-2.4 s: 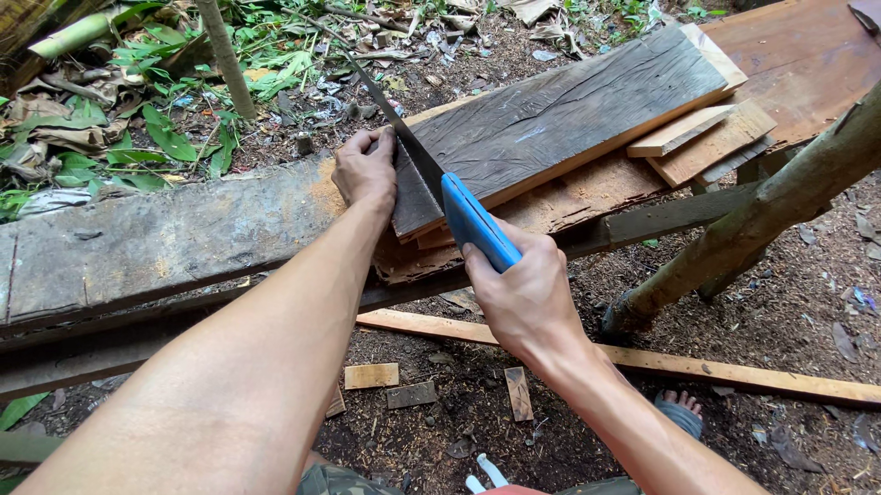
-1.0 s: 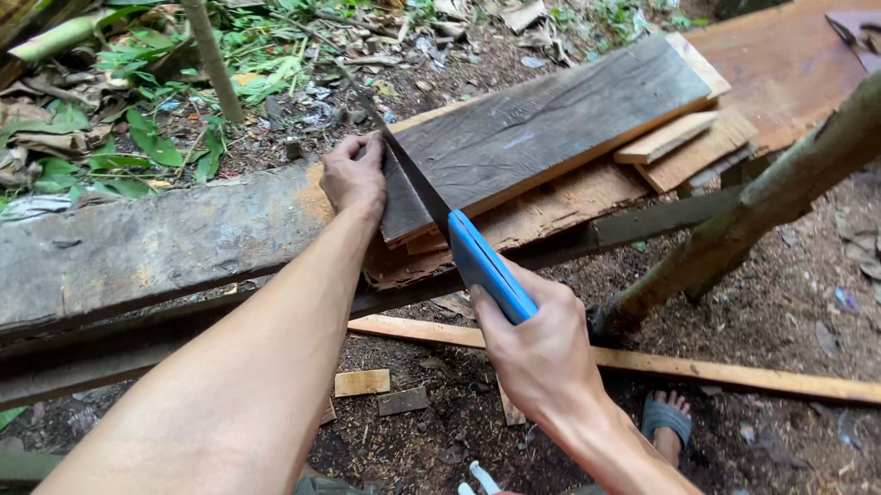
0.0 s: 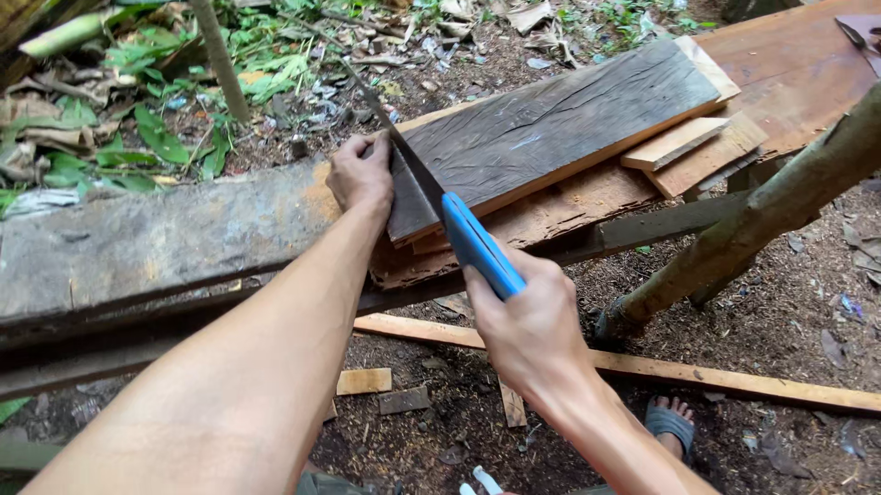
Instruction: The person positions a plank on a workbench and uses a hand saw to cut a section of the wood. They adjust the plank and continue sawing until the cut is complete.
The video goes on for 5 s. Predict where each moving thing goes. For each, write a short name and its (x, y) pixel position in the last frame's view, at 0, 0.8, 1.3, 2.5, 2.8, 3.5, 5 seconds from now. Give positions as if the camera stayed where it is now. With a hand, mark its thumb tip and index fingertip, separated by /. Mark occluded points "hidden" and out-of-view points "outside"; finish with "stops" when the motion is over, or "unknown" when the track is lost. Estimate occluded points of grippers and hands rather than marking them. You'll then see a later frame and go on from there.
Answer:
hand saw with blue handle: (442, 203) (433, 186) (455, 223) (458, 227) (430, 190) (435, 195) (456, 233)
right hand: (471, 267)/(464, 248) (459, 243)/(453, 228) (485, 290)/(477, 258) (488, 296)/(482, 263) (458, 258)/(451, 252) (467, 259)/(464, 248) (486, 311)/(485, 266)

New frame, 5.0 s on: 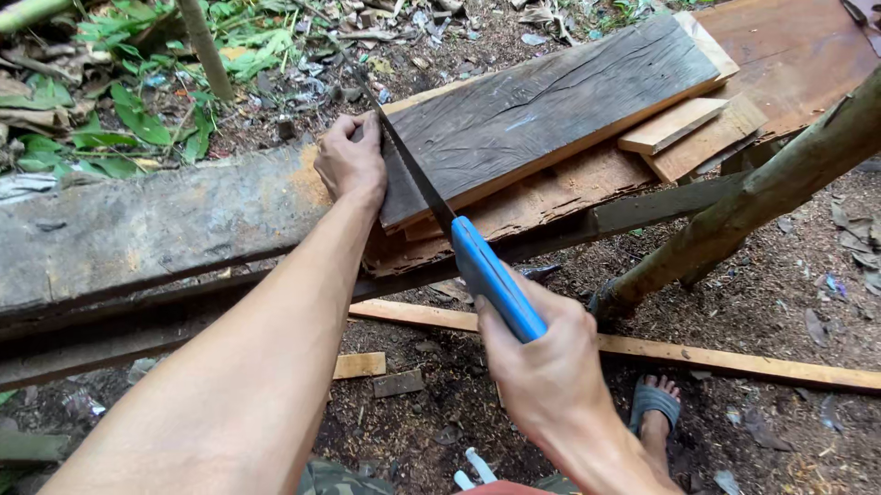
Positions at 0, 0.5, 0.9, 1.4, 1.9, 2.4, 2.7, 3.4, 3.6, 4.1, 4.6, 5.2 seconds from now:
hand saw with blue handle: (450, 226) (463, 239) (461, 244) (457, 240) (457, 241) (472, 248) (471, 244) (456, 240) (430, 212) (452, 243) (450, 235) (464, 257)
dark weathered wooden plank: (544, 117) (547, 133) (540, 133) (538, 137) (543, 123) stops
left hand: (369, 122)/(372, 134) (378, 134)/(368, 141) (374, 144)/(334, 151) (374, 142)/(360, 148) (374, 135)/(361, 144) stops
right hand: (482, 306)/(480, 260) (491, 312)/(491, 306) (489, 316)/(501, 299) (490, 315)/(497, 240) (486, 311)/(494, 241) (507, 327)/(526, 248) (505, 323)/(525, 243) (487, 319)/(499, 245) (461, 278)/(469, 212) (481, 314)/(490, 247) (474, 298)/(486, 228) (492, 331)/(502, 260)

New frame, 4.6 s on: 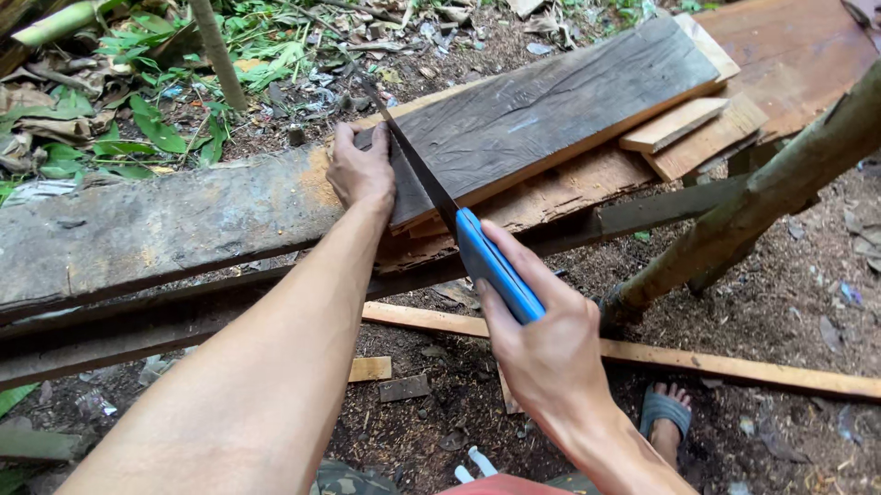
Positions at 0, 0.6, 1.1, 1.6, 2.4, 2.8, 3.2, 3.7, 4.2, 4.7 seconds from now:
hand saw with blue handle: (454, 219) (469, 242) (459, 223) (465, 234) (442, 197) (467, 224) (464, 239) (442, 202) (444, 206) (460, 240)
right hand: (478, 279)/(489, 212) (496, 313)/(506, 245) (487, 293)/(496, 224) (489, 299)/(500, 231) (470, 259)/(476, 190) (498, 297)/(504, 226) (495, 315)/(500, 249) (469, 269)/(476, 201) (478, 282)/(482, 220) (490, 307)/(493, 241)

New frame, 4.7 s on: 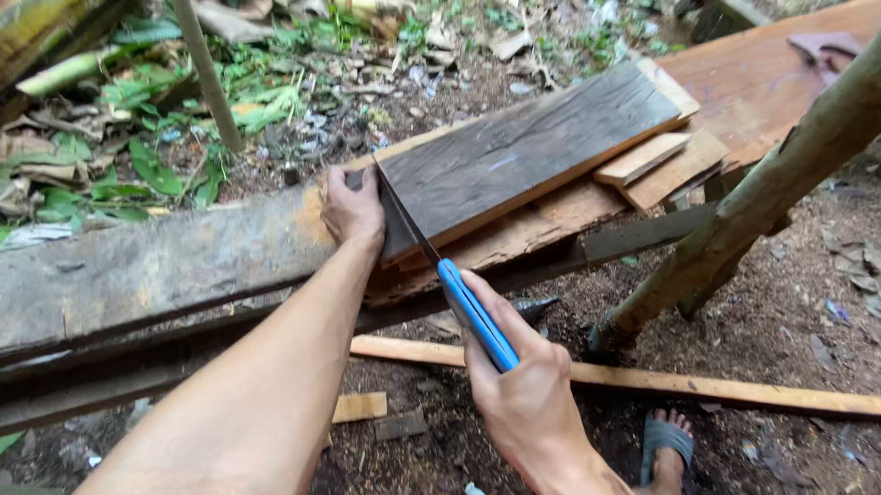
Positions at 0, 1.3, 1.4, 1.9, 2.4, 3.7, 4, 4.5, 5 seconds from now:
hand saw with blue handle: (438, 264) (435, 251) (420, 241) (421, 237) (434, 244) (417, 227) (451, 281) (436, 267) (419, 235)
left hand: (373, 163)/(354, 169) (376, 182)/(344, 173) (378, 180)/(345, 174) (378, 182)/(348, 175) (376, 182)/(346, 175) (380, 178)/(343, 170) (377, 180)/(344, 172) (375, 186)/(343, 178) (372, 178)/(340, 168)
right hand: (468, 328)/(469, 264) (463, 319)/(467, 254) (448, 299)/(451, 238) (444, 293)/(452, 226) (461, 303)/(471, 237) (446, 284)/(449, 218) (481, 350)/(488, 285) (465, 330)/(471, 264) (449, 306)/(458, 243)

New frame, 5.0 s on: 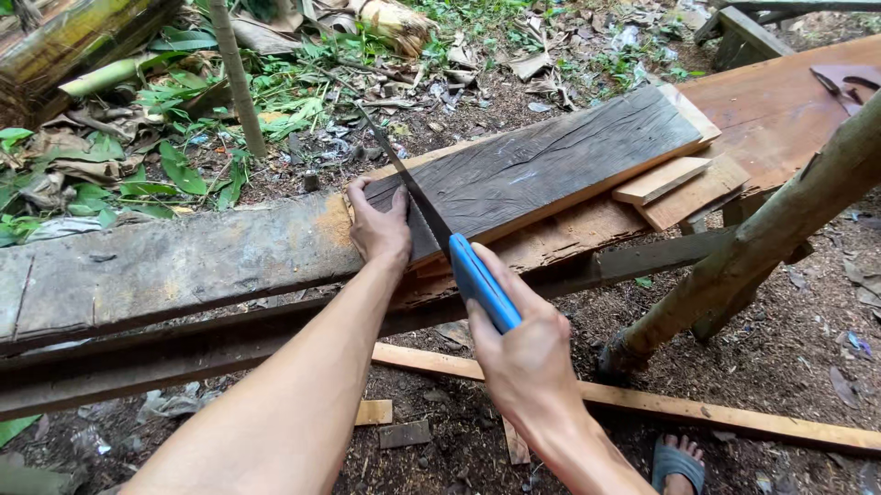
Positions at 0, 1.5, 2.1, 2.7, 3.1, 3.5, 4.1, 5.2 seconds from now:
hand saw with blue handle: (447, 242) (471, 281) (522, 240) (490, 291) (484, 315) (486, 318) (486, 320) (495, 320)
left hand: (398, 187)/(369, 176) (401, 191)/(372, 181) (452, 244)/(454, 201) (424, 230)/(354, 187) (431, 245)/(388, 194) (430, 242)/(384, 192) (426, 245)/(378, 195) (432, 239)/(385, 184)
right hand: (473, 311)/(484, 251) (493, 345)/(506, 279) (545, 306)/(563, 257) (519, 361)/(536, 291) (511, 387)/(530, 318) (513, 391)/(525, 324) (512, 394)/(522, 321) (519, 400)/(531, 337)

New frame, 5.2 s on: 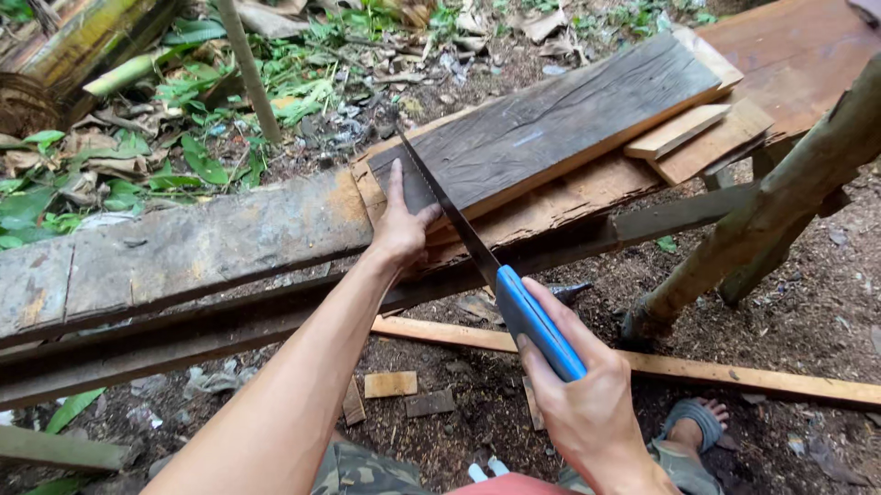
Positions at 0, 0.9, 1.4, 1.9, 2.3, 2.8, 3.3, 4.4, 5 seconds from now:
hand saw with blue handle: (494, 274) (476, 268) (462, 233) (465, 229) (466, 233) (470, 224) (477, 230) (460, 239) (456, 236)
dark weathered wooden plank: (552, 125) (539, 140) (543, 120) (540, 117) (539, 120) (536, 116) (540, 122) stops
left hand: (437, 209)/(390, 159) (425, 211)/(381, 165) (420, 182)/(381, 136) (427, 179)/(385, 132) (420, 182)/(383, 136) (418, 183)/(382, 138) (413, 200)/(381, 142) (429, 192)/(393, 148) (421, 195)/(386, 146)
right hand: (519, 347)/(529, 289) (505, 334)/(513, 271) (481, 292)/(495, 229) (485, 289)/(503, 226) (487, 292)/(501, 233) (497, 283)/(507, 230) (500, 296)/(512, 238) (487, 323)/(500, 257) (482, 300)/(500, 258)

